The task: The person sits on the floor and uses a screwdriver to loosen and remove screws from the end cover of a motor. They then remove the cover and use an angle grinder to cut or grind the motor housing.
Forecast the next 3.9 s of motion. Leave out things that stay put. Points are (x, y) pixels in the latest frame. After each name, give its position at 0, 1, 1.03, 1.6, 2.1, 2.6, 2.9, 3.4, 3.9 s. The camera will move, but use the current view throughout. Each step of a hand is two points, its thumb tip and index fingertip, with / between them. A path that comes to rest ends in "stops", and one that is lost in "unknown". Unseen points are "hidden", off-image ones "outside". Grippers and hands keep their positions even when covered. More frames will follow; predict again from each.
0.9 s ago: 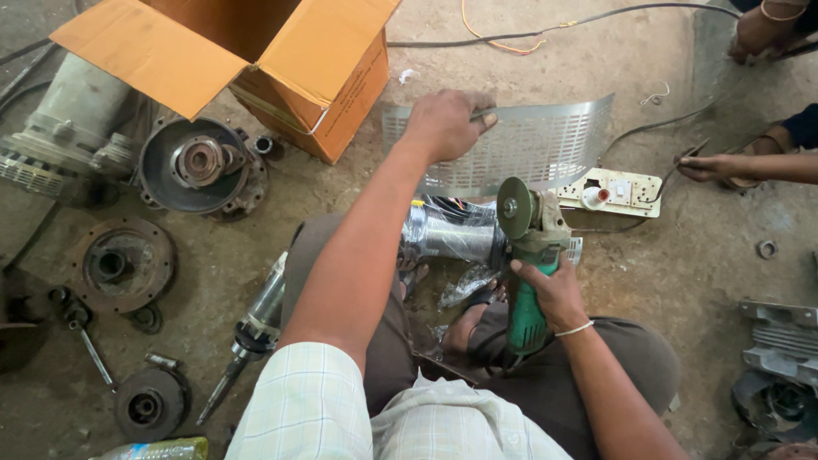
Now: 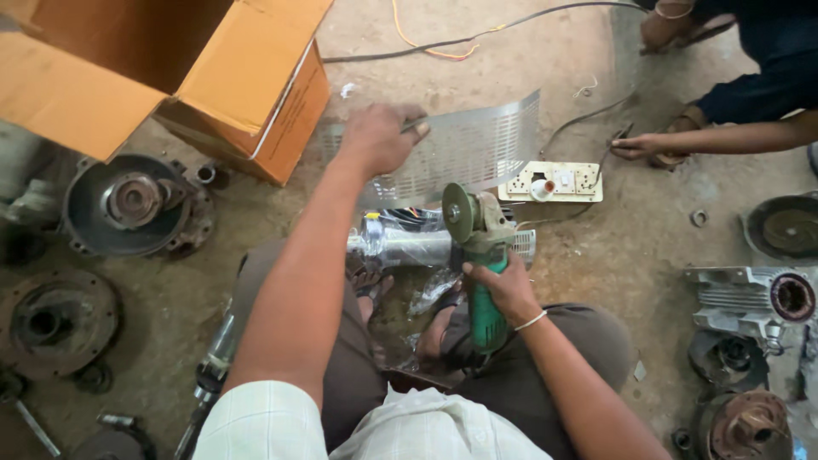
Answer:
right hand: (468, 268)/(477, 256) (469, 268)/(475, 258) (469, 268)/(474, 257) (472, 268)/(478, 258) (515, 252)/(488, 238) (508, 253)/(489, 251) stops

